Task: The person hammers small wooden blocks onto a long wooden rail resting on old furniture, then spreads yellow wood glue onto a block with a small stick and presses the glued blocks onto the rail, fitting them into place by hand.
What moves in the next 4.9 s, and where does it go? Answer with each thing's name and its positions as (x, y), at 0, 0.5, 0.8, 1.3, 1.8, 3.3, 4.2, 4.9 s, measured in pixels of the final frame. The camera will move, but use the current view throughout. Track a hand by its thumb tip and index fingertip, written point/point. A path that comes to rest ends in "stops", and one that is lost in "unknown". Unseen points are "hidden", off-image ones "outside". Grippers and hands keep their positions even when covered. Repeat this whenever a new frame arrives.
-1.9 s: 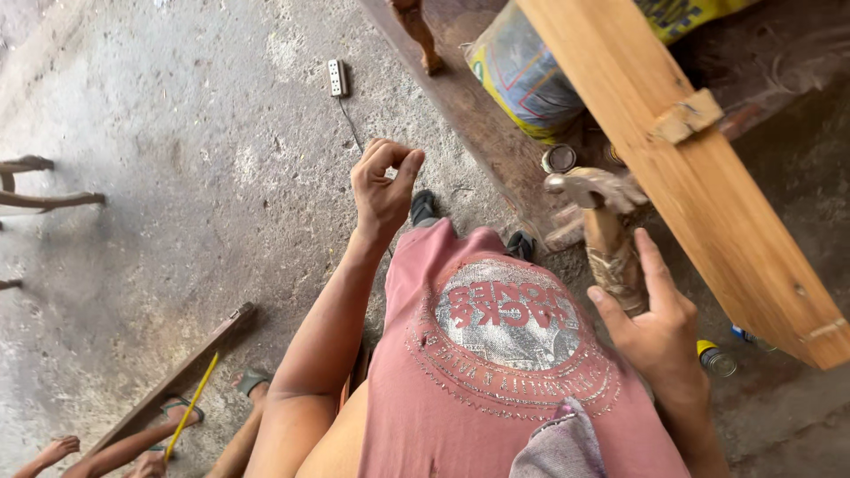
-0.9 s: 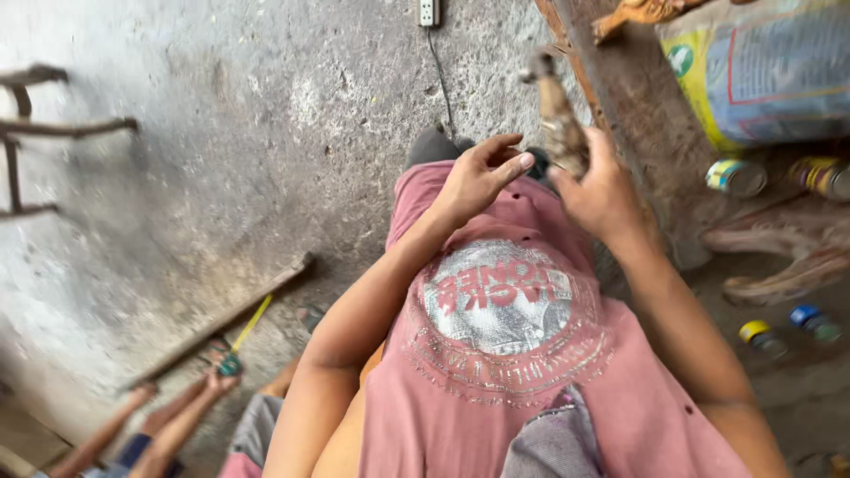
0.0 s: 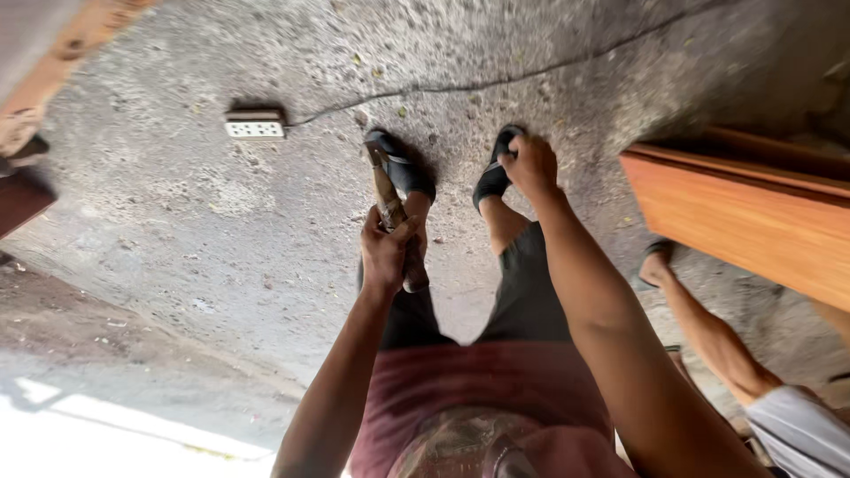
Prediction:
claw hammer with pale wooden handle: (392, 210) (403, 197) (519, 221) outside outside hidden hidden outside
white power strip with cord: (255, 126) (255, 126) (490, 63) outside outside stops
left hand: (418, 220)/(404, 214) (437, 216)/(422, 209) (581, 254)/(563, 228) outside outside unknown

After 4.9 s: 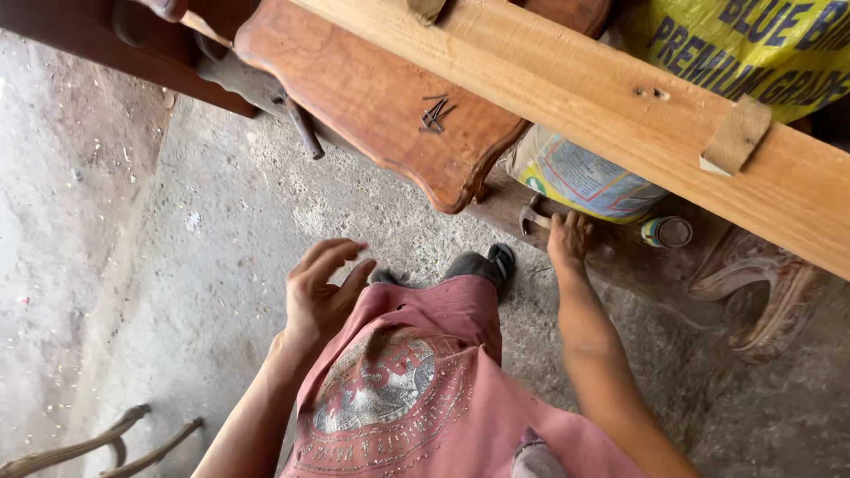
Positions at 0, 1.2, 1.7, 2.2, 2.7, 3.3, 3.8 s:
claw hammer with pale wooden handle: (547, 223) hidden hidden hidden (571, 236) stops
claw hammer with dark handle: (300, 123) (276, 142) (310, 118) (339, 93) (306, 73) stops
flat wooden board with yellow glue: hidden hidden hidden outside outside (490, 27) outside
left hand: (374, 264)/(367, 249) (289, 170)/(281, 167) (252, 134)/(258, 100) (296, 86)/(291, 39) outside (424, 14)/outside outside
right hand: (553, 209)/(556, 204) (379, 265)/(387, 257) (488, 168)/(492, 155) (477, 217)/(482, 202) (582, 241)/(589, 231) outside (798, 109)/(791, 116)

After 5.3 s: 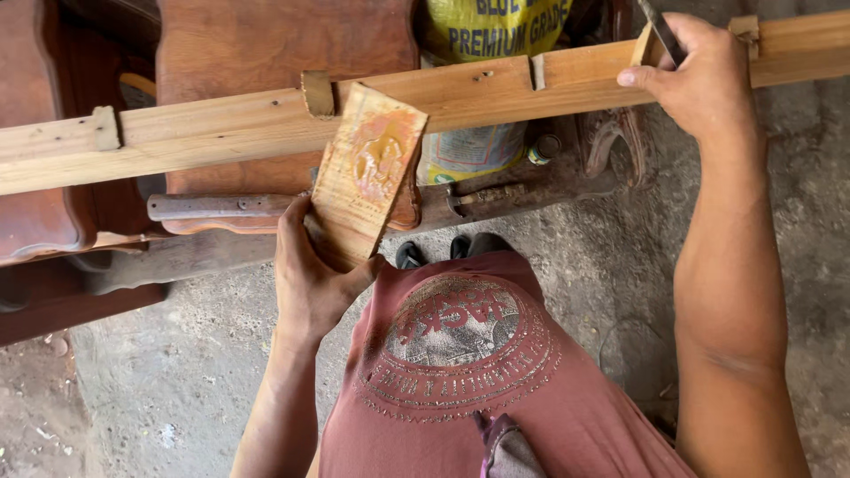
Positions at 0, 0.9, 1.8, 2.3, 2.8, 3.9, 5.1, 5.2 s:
flat wooden board with yellow glue: (365, 173) (366, 125) (439, 122) (485, 124) (488, 118) (479, 30) (486, 29) (486, 29)
small glue knife with dark handle: (660, 29) (507, 70) (576, 141) (537, 134) (522, 132) (589, 77) (570, 59) (565, 58)
left hand: (377, 259)/(309, 198) (408, 207)/(321, 167) (432, 218)/(367, 149) (461, 212)/(410, 132) (460, 207)/(415, 120) (487, 86)/(423, 1) stops
right hand: (622, 78)/(648, 31) (532, 103)/(537, 63) (609, 169)/(605, 153) (578, 171)/(565, 144) (562, 176)/(542, 143) (614, 104)/(601, 89) (616, 87)/(595, 72) (610, 82)/(591, 67)

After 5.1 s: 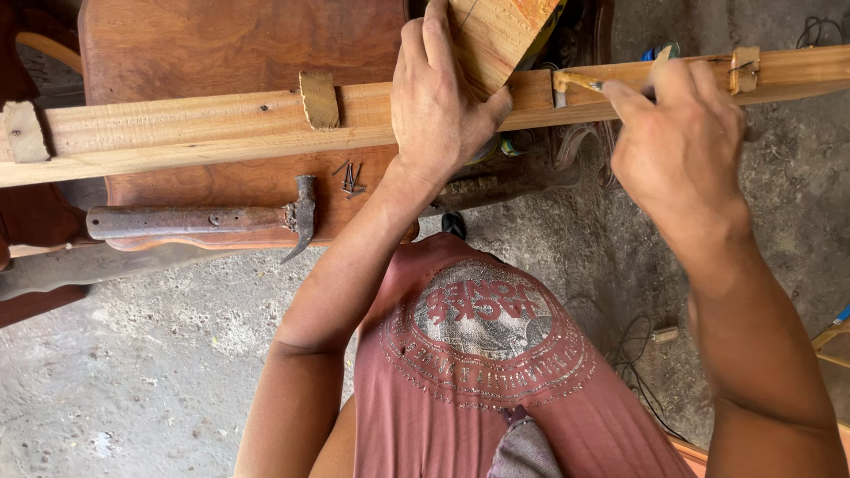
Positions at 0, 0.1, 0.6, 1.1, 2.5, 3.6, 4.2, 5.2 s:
flat wooden board with yellow glue: (498, 33) (498, 33) (486, 40) (487, 40) (477, 31) (468, 23) (472, 27) (480, 30)
small glue knife with dark handle: (600, 86) (595, 85) (579, 98) (582, 137) (601, 101) (606, 141) (581, 127) (539, 106)
left hand: (497, 93)/outside (497, 93)/outside (491, 89)/(431, 2) (490, 89)/(430, 1) (479, 92)/(431, 0) (466, 92)/outside (472, 89)/outside (481, 97)/outside
right hand: (627, 111)/(608, 92) (622, 105)/(603, 87) (603, 125)/(590, 101) (595, 169)/(590, 142) (580, 127)/(599, 97) (607, 158)/(613, 158) (586, 154)/(593, 128) (529, 131)/(542, 100)

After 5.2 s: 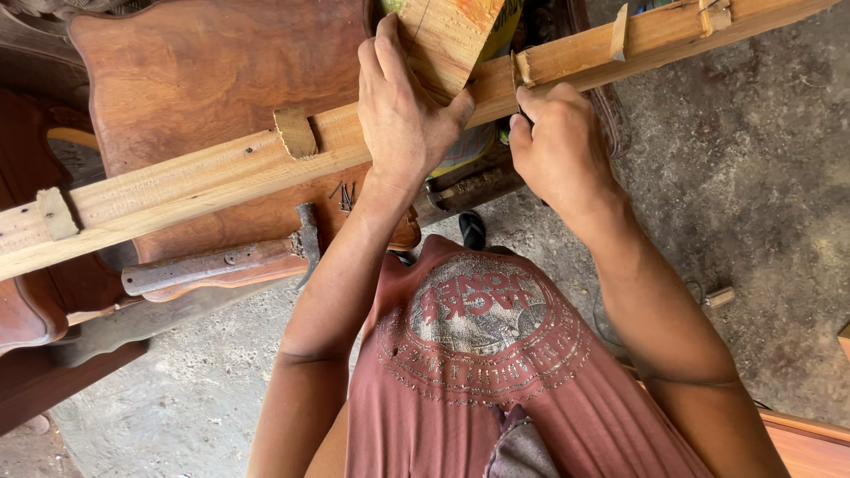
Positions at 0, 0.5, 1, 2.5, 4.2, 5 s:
flat wooden board with yellow glue: (445, 33) (452, 29) (450, 36) (474, 111) (235, 14) (207, 91)
small glue knife with dark handle: (519, 93) (542, 83) (534, 91) (505, 124) (645, 168) (655, 123)
small wooden block: (620, 32) (620, 32) (620, 32) (620, 32) (620, 32) (583, 75)
left hand: (460, 96)/(389, 14) (462, 93)/(390, 12) (461, 96)/(389, 17) (455, 215)/(396, 138) (352, 38)/outside (580, 116)/(577, 58)
right hand: (514, 119)/(522, 87) (545, 117)/(543, 81) (541, 129)/(538, 90) (537, 151)/(518, 128) (653, 187)/(655, 177) (669, 136)/(668, 127)

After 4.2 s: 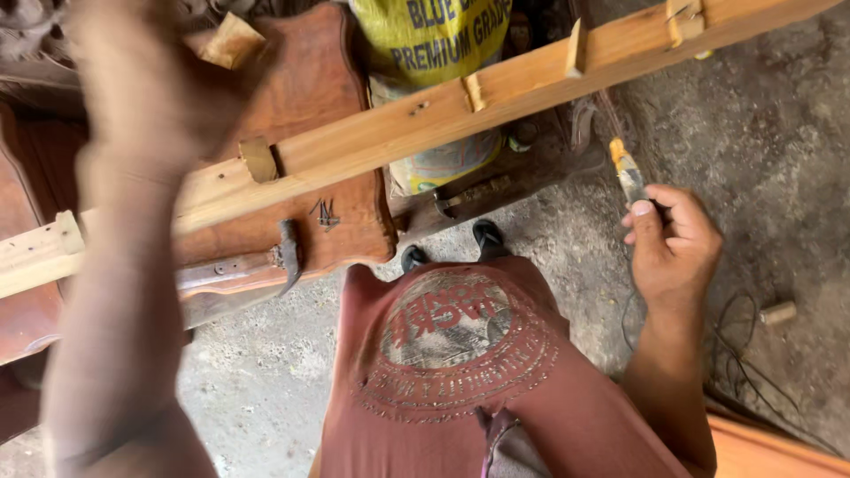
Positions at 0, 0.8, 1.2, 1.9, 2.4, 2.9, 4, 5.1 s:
flat wooden board with yellow glue: (231, 45) (211, 115) stops
small glue knife with dark handle: (631, 179) (640, 131) (541, 160) (492, 198) (514, 198) (518, 192) (522, 207) (537, 164)
small wooden block: (575, 48) (542, 88) (451, 189) (458, 229) (478, 235) (480, 228) (455, 197) (465, 208)
left hand: (306, 69)/(281, 4) (539, 131)/(533, 72) (453, 226)/(432, 166) (466, 258)/(440, 198) (480, 268)/(464, 201) (481, 260)/(465, 194) (467, 229)/(433, 171) (474, 241)/(451, 177)
right hand: (639, 199)/(642, 188) (656, 144)/(655, 135) (566, 161)/(558, 150) (513, 204)/(495, 195) (562, 192)/(526, 190) (561, 188)/(532, 187) (552, 205)/(531, 197) (576, 167)/(547, 163)

